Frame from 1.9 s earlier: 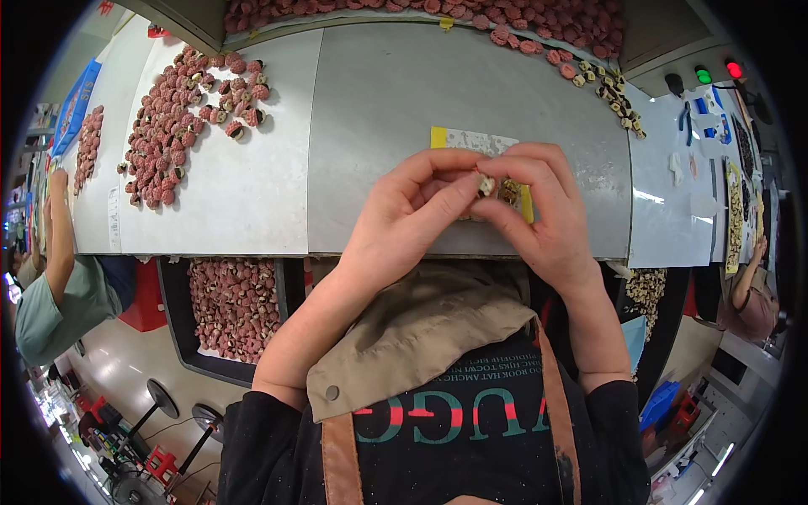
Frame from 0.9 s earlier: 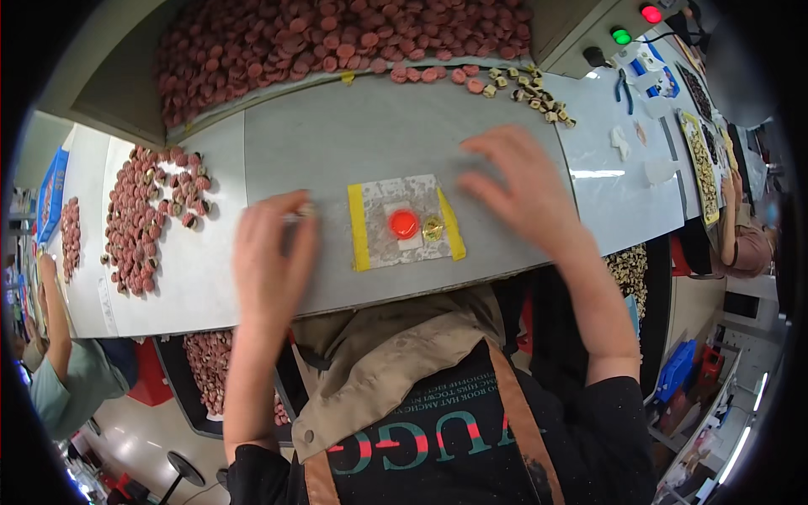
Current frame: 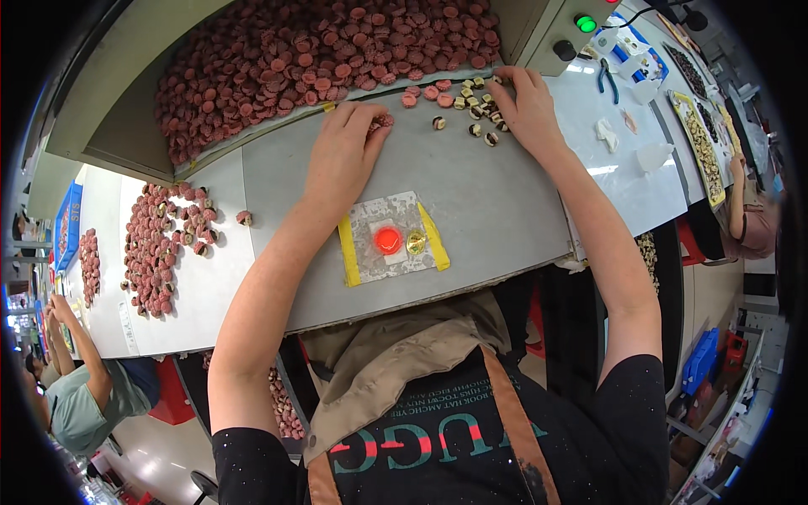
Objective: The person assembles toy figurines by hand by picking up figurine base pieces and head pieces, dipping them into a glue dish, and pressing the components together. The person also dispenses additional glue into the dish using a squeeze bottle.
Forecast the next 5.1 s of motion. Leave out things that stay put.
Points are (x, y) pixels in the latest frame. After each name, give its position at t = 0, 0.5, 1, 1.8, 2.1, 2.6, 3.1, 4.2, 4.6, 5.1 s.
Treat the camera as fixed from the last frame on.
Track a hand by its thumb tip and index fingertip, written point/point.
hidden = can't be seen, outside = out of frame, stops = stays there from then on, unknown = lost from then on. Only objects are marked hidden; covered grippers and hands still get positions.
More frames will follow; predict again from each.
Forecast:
pink figurine cap: (383, 121) hidden hidden (323, 253) (327, 260) (328, 259) (335, 260) (350, 269) (354, 264) (242, 249)
cream and black figurine head: hidden hidden hidden (424, 196) (374, 247) (371, 246) (350, 255) (359, 270) (363, 265) (246, 249)
left hand: (385, 132)/(381, 114) (311, 184)/(308, 171) (306, 244)/(317, 224) (304, 259)/(324, 228) (309, 266)/(327, 238) (308, 264)/(328, 237) (317, 260)/(336, 241) (358, 284)/(334, 239) (362, 278)/(342, 239) (249, 252)/(242, 232)
right hand: (497, 86)/(504, 73) (482, 128)/(477, 115) (451, 174)/(454, 161) (441, 197)/(434, 184) (389, 251)/(374, 239) (387, 248)/(369, 239) (359, 259)/(351, 243) (371, 275)/(347, 257) (375, 271)/(351, 256) (462, 162)/(455, 139)

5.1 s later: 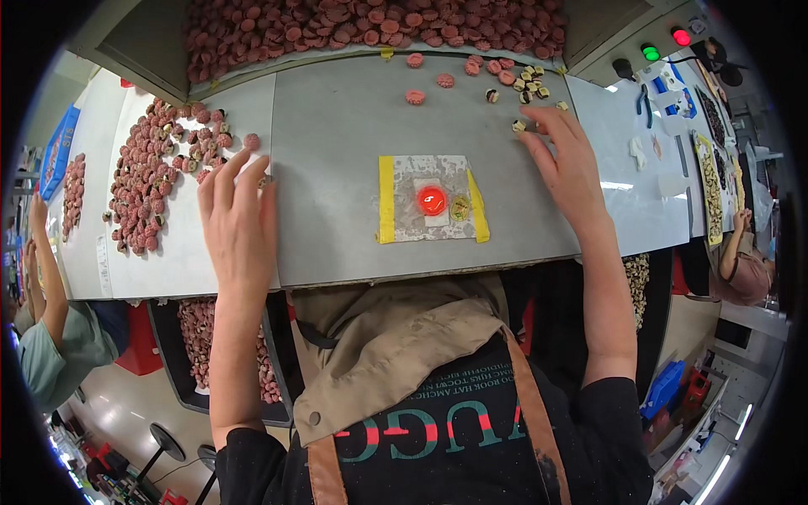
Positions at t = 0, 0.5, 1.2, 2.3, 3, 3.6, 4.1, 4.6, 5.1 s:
pink figurine cap: (264, 179) (241, 177) stops
cream and black figurine head: (268, 181) (245, 184) stops
pink figurine cap: (415, 96) (390, 120) (392, 204) (395, 201) (402, 198) (419, 218) (412, 219) hidden hidden
cream and black figurine head: (519, 126) (499, 166) (478, 174) (434, 194) (413, 199) (425, 219) (417, 222) hidden hidden
pink figurine cap: (444, 80) (444, 80) (444, 80) (444, 80) (444, 80) (444, 80) (444, 80) (444, 80) (415, 124)
left hand: (274, 184)/(271, 158) (401, 128)/(403, 114) (402, 222)/(402, 181) (368, 200)/(388, 181) (391, 217)/(391, 194) (420, 233)/(395, 180) (411, 227)/(399, 192) (388, 122)/(391, 90) (402, 128)/(403, 117)
right hand: (526, 138)/(524, 115) (511, 175)/(500, 161) (486, 182)/(474, 167) (445, 204)/(432, 188) (416, 212)/(409, 189) (422, 231)/(414, 205) (430, 224)/(425, 199) (532, 99)/(533, 84) (520, 164)/(523, 154)

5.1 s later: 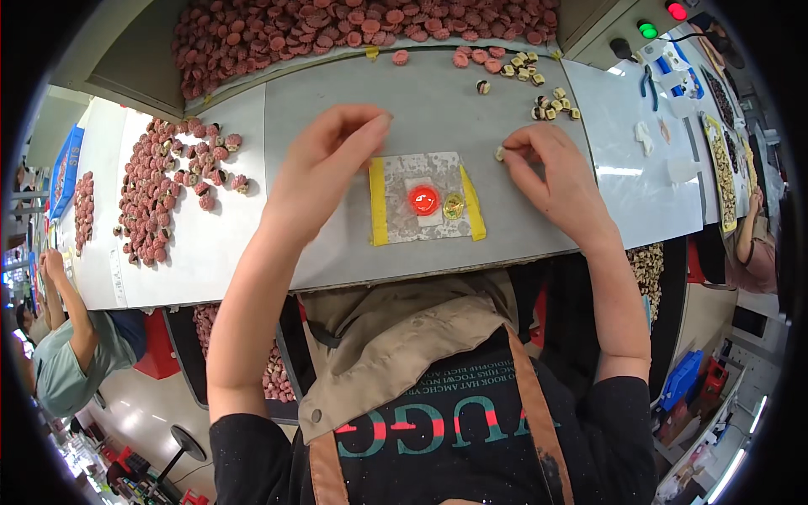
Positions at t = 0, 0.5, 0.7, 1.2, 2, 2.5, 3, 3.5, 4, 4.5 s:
pink figurine cap: (401, 125) (367, 190) (376, 193) (378, 195) (383, 196) (397, 201) (396, 195) (410, 220) (409, 211) (404, 206)
cream and black figurine head: (501, 154) (493, 160) (491, 164) (411, 202) (418, 207) (399, 205) (396, 197) (405, 225) (405, 215) (397, 213)
left hand: (383, 132)/(385, 120) (339, 195)/(362, 170) (340, 199)/(366, 173) (342, 203)/(363, 176) (349, 201)/(372, 174) (363, 200)/(389, 183) (373, 215)/(376, 187) (385, 218)/(386, 180) (404, 228)/(386, 175) (384, 227)/(378, 186)
right hand: (512, 159)/(515, 148) (507, 169)/(504, 149) (500, 174)/(499, 158) (426, 211)/(413, 196) (434, 207)/(422, 196) (412, 213)/(405, 192) (403, 210)/(400, 189) (396, 238)/(393, 204) (417, 225)/(398, 200) (429, 225)/(408, 196)

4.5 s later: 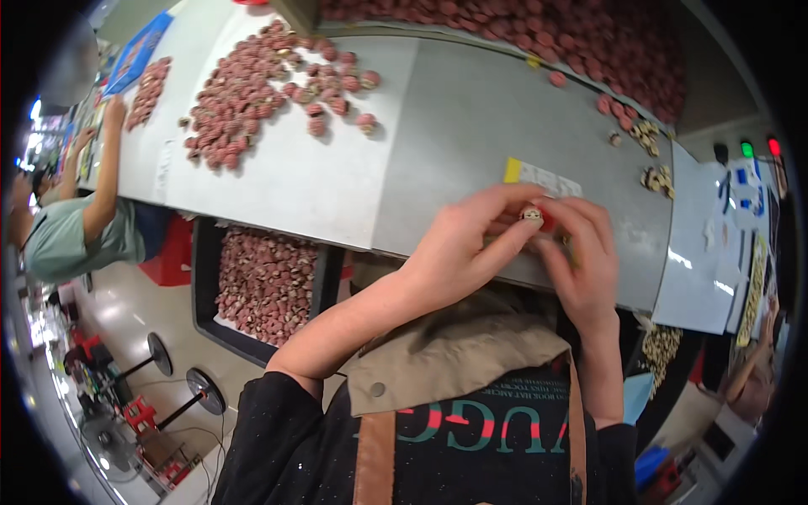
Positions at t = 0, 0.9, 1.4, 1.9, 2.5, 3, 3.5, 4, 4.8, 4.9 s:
translucent glue squeeze bottle: (716, 275) (716, 275) (722, 251) (584, 234) (572, 234) (612, 229) (718, 271) (712, 271) stops
pink figurine cap: (603, 107) (603, 107) (603, 107) (603, 107) (603, 107) (603, 107) hidden hidden (476, 151) (482, 167)
cream and black figurine head: (615, 139) (615, 139) (615, 139) (615, 139) (615, 139) (615, 139) (615, 139) (615, 139) (595, 132) (592, 131)
left hand: (521, 224)/(527, 185) (502, 82)/(518, 63) (492, 77)/(504, 68) (497, 85)/(503, 73) (493, 87)/(498, 77) (499, 83)/(509, 73) (601, 140)/(614, 121) (589, 111)/(600, 103) (477, 154)/(485, 134) (472, 161)/(487, 141)
right hand: (549, 237)/(549, 206) (734, 294)/(740, 303) (712, 245)/(713, 241) (570, 256)/(591, 224) (558, 252)/(579, 224) (596, 242)/(612, 217) (713, 264)/(716, 267) (698, 191)/(697, 177) (598, 133)/(599, 119) (586, 139)/(585, 123)

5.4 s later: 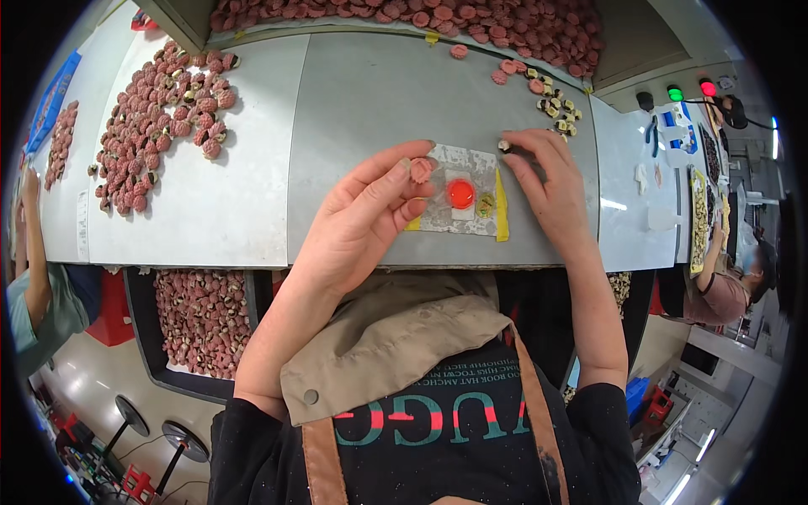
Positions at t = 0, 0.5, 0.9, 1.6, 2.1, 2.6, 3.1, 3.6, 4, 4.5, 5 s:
pink figurine cap: (420, 169) (426, 175) (439, 180) (449, 182) (458, 205) (455, 201) (347, 145) (248, 107) stops
cream and black figurine head: (504, 145) (502, 159) (468, 193) (456, 186) (463, 209) (461, 204) hidden hidden hidden hidden hidden
pink figurine cap: (499, 77) (499, 77) (499, 77) (499, 77) (499, 77) (499, 77) (499, 77) (478, 105) (456, 135) (424, 181) (424, 182)
cream and black figurine head: hidden hidden (553, 134) (553, 134) (553, 134) (553, 134) (553, 134) (541, 165) (550, 172) (548, 177) (549, 185)
left hand: (395, 166)/(421, 145) (402, 176)/(422, 150) (418, 183)/(431, 160) (435, 190)/(441, 172) (447, 206)/(434, 159) (455, 216)/(443, 171) (357, 171)/(365, 145) (515, 92)/(523, 71) (419, 134)/(414, 123) (421, 181)/(436, 161) (398, 179)/(427, 158)
right hand: (517, 156)/(513, 139) (510, 171)/(507, 154) (478, 204)/(470, 185) (459, 198)/(461, 175) (449, 221)/(457, 186) (472, 214)/(461, 188) (544, 179)/(544, 152) (554, 177)/(557, 161) (555, 193)/(567, 169) (548, 190)/(550, 173) (556, 192)/(556, 175)

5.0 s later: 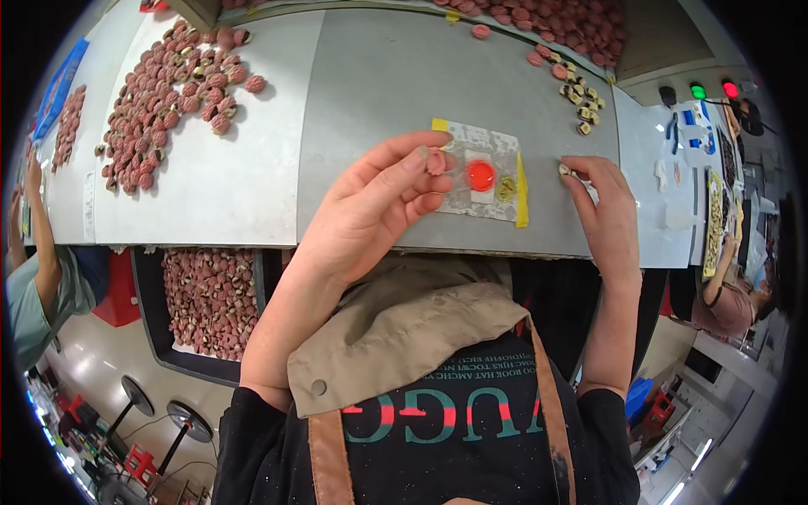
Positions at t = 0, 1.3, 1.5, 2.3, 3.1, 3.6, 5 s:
pink figurine cap: (436, 162) (452, 167) (451, 169) (461, 182) (357, 133) (291, 110) (291, 110)
cream and black figurine head: (564, 169) (487, 170) (461, 170) (466, 184) (360, 138) (298, 117) (298, 117)
pink figurine cap: (534, 58) (534, 58) (534, 58) (534, 58) (534, 58) hidden (446, 165)
cream and black figurine head: (583, 129) (583, 129) (583, 129) (583, 129) (583, 129) (581, 145) (484, 171)
left hand: (408, 155)/(439, 136) (424, 159)/(443, 146) (433, 166)/(449, 153) (460, 198)/(441, 144) (432, 188)/(438, 156) (539, 70)/(546, 54) (421, 159)/(445, 136)
right hand: (572, 178)/(572, 160) (493, 185)/(490, 161) (469, 184)/(469, 159) (464, 199)/(460, 166) (521, 183)/(520, 157) (595, 151)/(600, 140) (499, 179)/(495, 164)

